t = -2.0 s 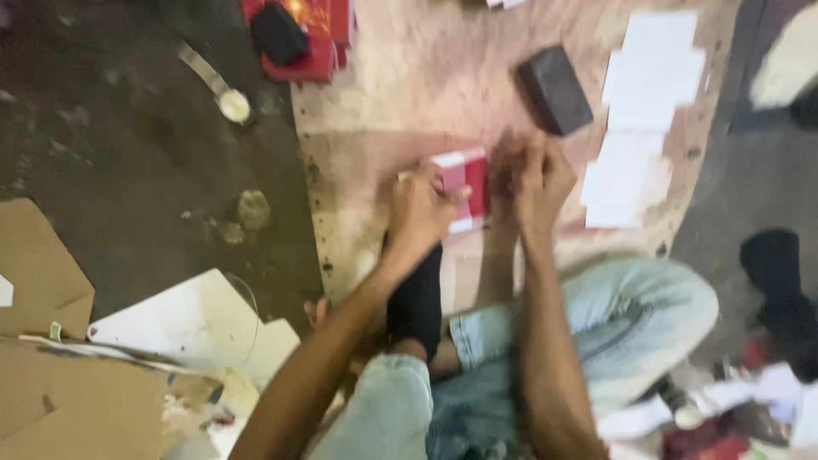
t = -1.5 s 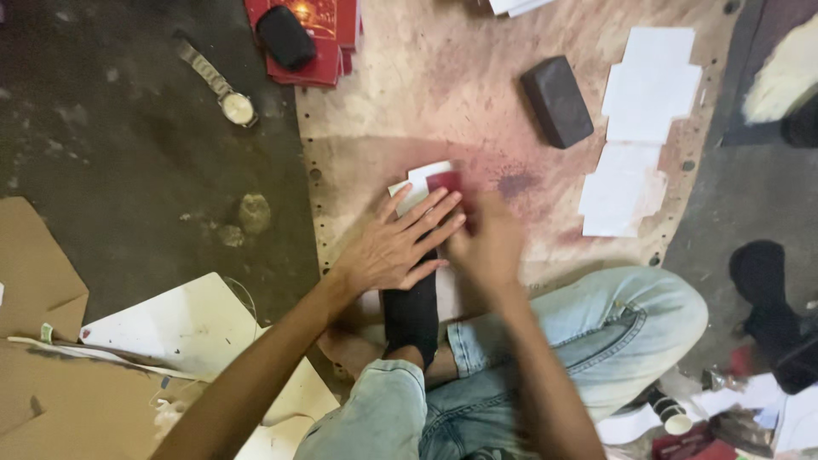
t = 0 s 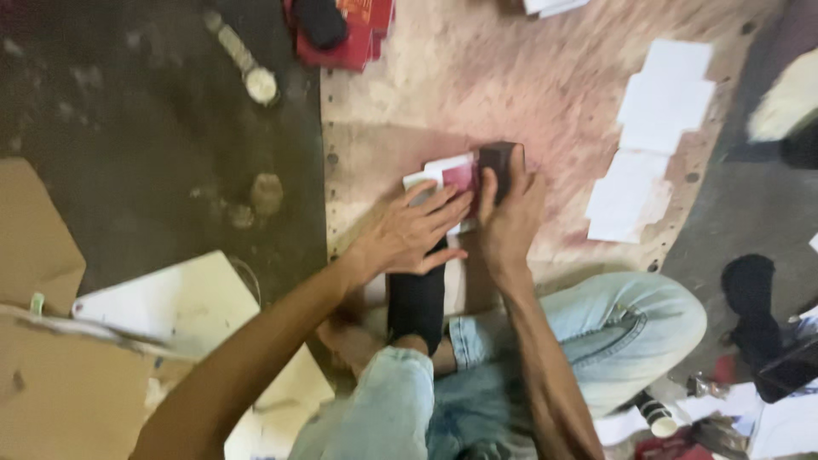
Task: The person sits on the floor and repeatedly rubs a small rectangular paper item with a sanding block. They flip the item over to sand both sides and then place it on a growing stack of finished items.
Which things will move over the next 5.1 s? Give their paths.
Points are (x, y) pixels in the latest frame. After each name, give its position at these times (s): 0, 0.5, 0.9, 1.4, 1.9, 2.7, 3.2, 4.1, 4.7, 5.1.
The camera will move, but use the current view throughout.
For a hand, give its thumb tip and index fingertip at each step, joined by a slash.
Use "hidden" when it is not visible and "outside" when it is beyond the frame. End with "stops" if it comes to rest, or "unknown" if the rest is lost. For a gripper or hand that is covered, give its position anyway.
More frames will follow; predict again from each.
dark sanding block: (500, 172) (491, 174) (481, 172) (573, 116) stops
small black case: (320, 19) (320, 19) (320, 19) (320, 19) (314, 3) stops
bundle of red and white box blanks: (445, 187) (444, 177) (449, 168) (481, 124) outside outside outside outside hidden hidden
bundle of red and white box blanks: (348, 18) (348, 18) (348, 18) (348, 18) (348, 18) (452, 157) (468, 191) (423, 224) (446, 182) (433, 194)
left hand: (464, 251)/(465, 202) (451, 246)/(450, 195) (462, 218)/(443, 165) (492, 153)/(478, 102) outside (457, 148)/(444, 121) (465, 196)/(480, 169) (403, 239)/(427, 207) (459, 224)/(452, 184) (432, 197)/(426, 189)
right hand: (495, 172)/(524, 151) (484, 174)/(510, 148) (480, 178)/(489, 143) (523, 124)/(539, 85) outside (463, 184)/(486, 154) (502, 193)/(544, 147) (472, 245)/(492, 171) (491, 208)/(496, 186) (454, 218)/(460, 188)

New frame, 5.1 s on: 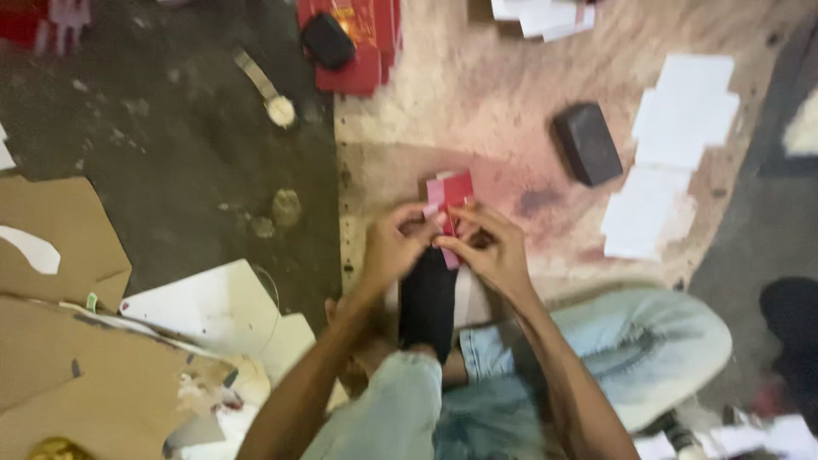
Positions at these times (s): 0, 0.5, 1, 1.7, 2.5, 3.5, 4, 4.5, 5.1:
dark sanding block: (588, 144) (588, 144) (588, 144) (588, 144) (588, 144) (588, 144) (513, 199) (525, 202) (545, 145)
bundle of red and white box blanks: (449, 211) (471, 209) (478, 208) (477, 205) (472, 201) (473, 215) (470, 207) (472, 211) (476, 211)
left hand: (437, 222)/(433, 212) (478, 265)/(498, 220) (487, 270)/(507, 216) (484, 266)/(498, 214) (507, 306)/(515, 237) (494, 253)/(507, 181) (479, 255)/(456, 181) (473, 260)/(455, 183) (472, 243)/(457, 195)
right hand: (458, 242)/(466, 213) (496, 225)/(498, 193) (615, 194)/(650, 162) (594, 179)/(624, 165) (533, 175)/(535, 170) (467, 167)/(482, 116) (512, 181)/(544, 151) (504, 201)/(536, 171) (525, 180)/(544, 151)

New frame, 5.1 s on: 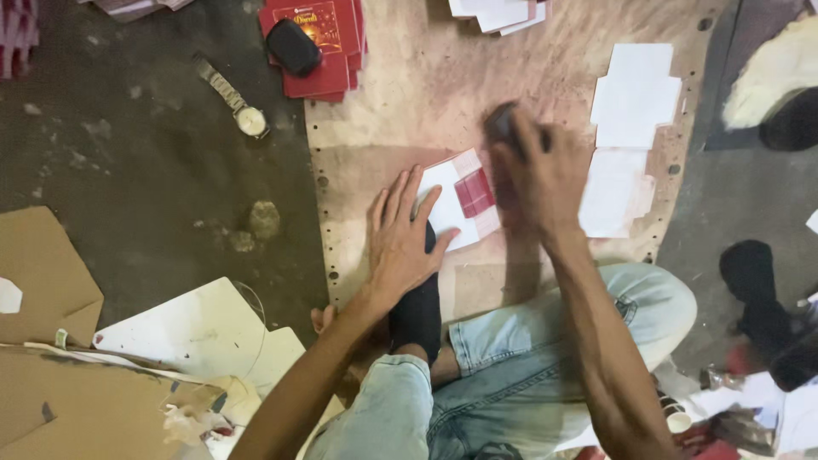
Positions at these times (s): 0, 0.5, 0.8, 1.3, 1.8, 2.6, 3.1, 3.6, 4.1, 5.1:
dark sanding block: (514, 130) (546, 111) stops
bundle of red and white box blanks: (455, 201) (435, 228) (460, 186) (436, 235) (435, 239) (452, 197) (431, 204) (453, 190) (454, 194) (460, 197)
left hand: (454, 232)/(435, 185) (422, 238)/(421, 225) (472, 216)/(428, 162) (400, 262)/(414, 233) (400, 272)/(427, 240) (455, 221)/(444, 197) (426, 215)/(424, 210) (470, 203)/(458, 196) (471, 204)/(455, 197) (470, 206)/(453, 187)
right hand: (499, 165)/(514, 134) (450, 249)/(441, 215) (479, 209)/(482, 192) (453, 280)/(467, 199) (463, 261)/(495, 191) (470, 216)/(473, 210) (432, 239)/(432, 209) (495, 222)/(480, 175) (541, 113)/(577, 83) (480, 201)/(482, 210)

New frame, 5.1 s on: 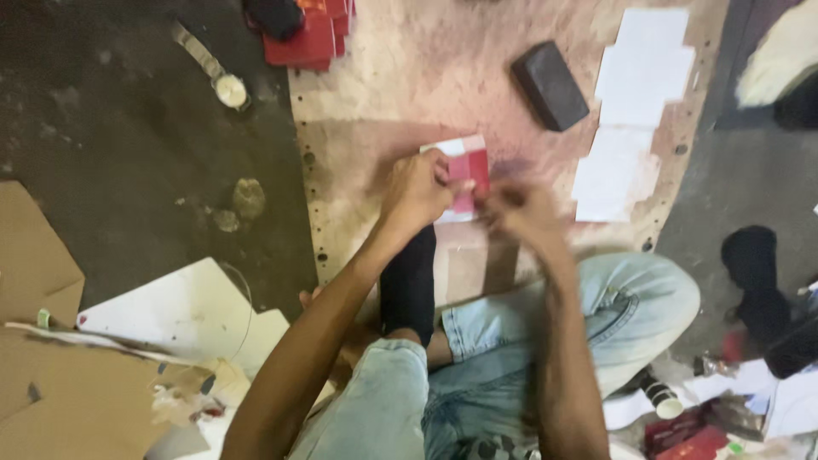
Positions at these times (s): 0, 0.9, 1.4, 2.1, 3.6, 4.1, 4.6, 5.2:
dark sanding block: (551, 86) (551, 86) (541, 80) (503, 165) (560, 94) stops
bundle of red and white box blanks: (455, 178) (444, 174) (445, 176) (441, 172) (428, 231) (426, 230) (464, 180) (427, 178)
left hand: (465, 186)/(449, 166) (461, 252)/(469, 188) (462, 250)/(464, 190) (450, 240)/(442, 203) (379, 264)/(399, 234) (385, 256)/(411, 221) (442, 201)/(454, 173) (413, 193)/(409, 182)
right hand: (477, 182)/(478, 192) (575, 120)/(609, 103) (503, 88)/(561, 48) (479, 158)/(509, 133) (444, 267)/(464, 174) (444, 270)/(462, 176) (492, 183)/(505, 178) (429, 214)/(434, 185)

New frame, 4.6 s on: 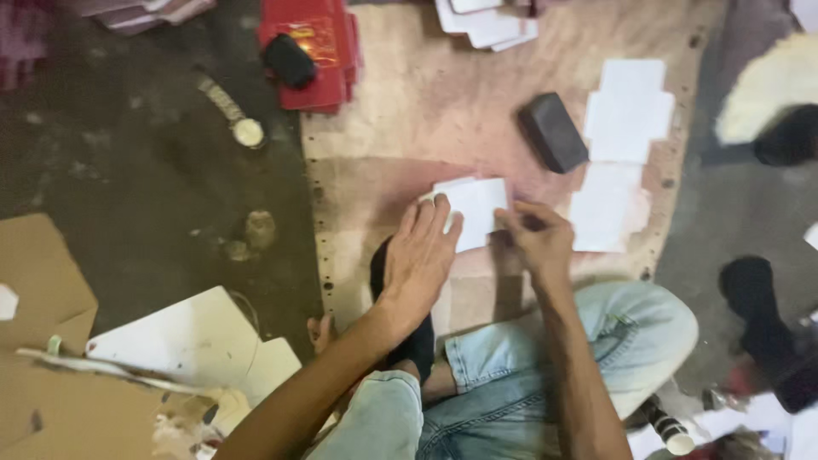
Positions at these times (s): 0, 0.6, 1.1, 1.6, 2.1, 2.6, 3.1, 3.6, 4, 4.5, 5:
dark sanding block: (553, 132) (553, 132) (553, 132) (553, 132) (553, 132) (553, 132) (553, 132) (553, 132) (550, 121) (489, 200) (506, 196)
bundle of red and white box blanks: (467, 212) (431, 210) (446, 214) (454, 213) (456, 214) (450, 205) (445, 211) (449, 211) (451, 211) (438, 210) (447, 211)
left hand: (445, 232)/(457, 205) (418, 225)/(413, 214) (462, 223)/(446, 207) (469, 214)/(447, 207) (470, 214)/(448, 206) (467, 212)/(448, 193) (445, 265)/(466, 227) (458, 281)/(464, 220) (462, 276)/(464, 223) (455, 272)/(452, 227) (444, 274)/(442, 229)
right hand: (493, 214)/(505, 210) (434, 244)/(438, 217) (472, 231)/(468, 192) (641, 197)/(718, 174) (631, 125)/(659, 110) (507, 178)/(511, 178) (465, 219)/(484, 218) (569, 193)/(557, 195) (518, 127)/(563, 88) (481, 185)/(517, 163) (479, 197)/(513, 172)

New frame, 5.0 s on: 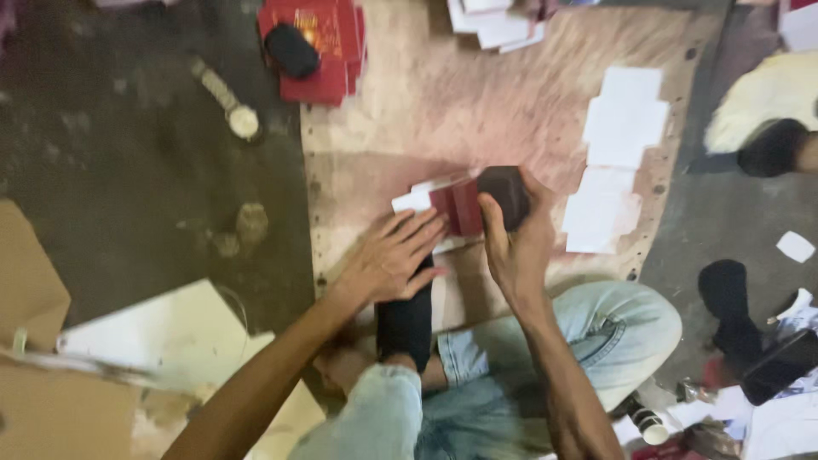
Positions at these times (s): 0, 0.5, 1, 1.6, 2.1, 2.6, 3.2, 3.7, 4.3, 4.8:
dark sanding block: (504, 197) (548, 148) stops
small black case: (291, 50) (291, 50) (290, 47) (302, 43) (309, 48) stops
bundle of red and white box blanks: (445, 210) (444, 210) outside (471, 9) stops
bundle of red and white box blanks: (313, 42) (313, 42) (313, 42) (297, 24) (442, 209) (456, 222) (415, 249) (415, 250) (435, 213) (437, 214)
left hand: (439, 273)/(438, 228) (470, 236)/(435, 187) (287, 73)/(271, 52) (265, 27)/(246, 20) (439, 240)/(432, 192) (426, 230)/(426, 205) (375, 273)/(400, 241) (386, 273)/(406, 242) (446, 232)/(435, 214) (448, 218)/(441, 200)
right hand: (477, 197)/(511, 174) (506, 198)/(521, 176) outside (334, 110)/(352, 74) (456, 196)/(450, 195) (462, 238)/(489, 187) (453, 269)/(437, 220) (449, 241)/(444, 242) (451, 224)/(457, 215) (439, 235)/(441, 208)

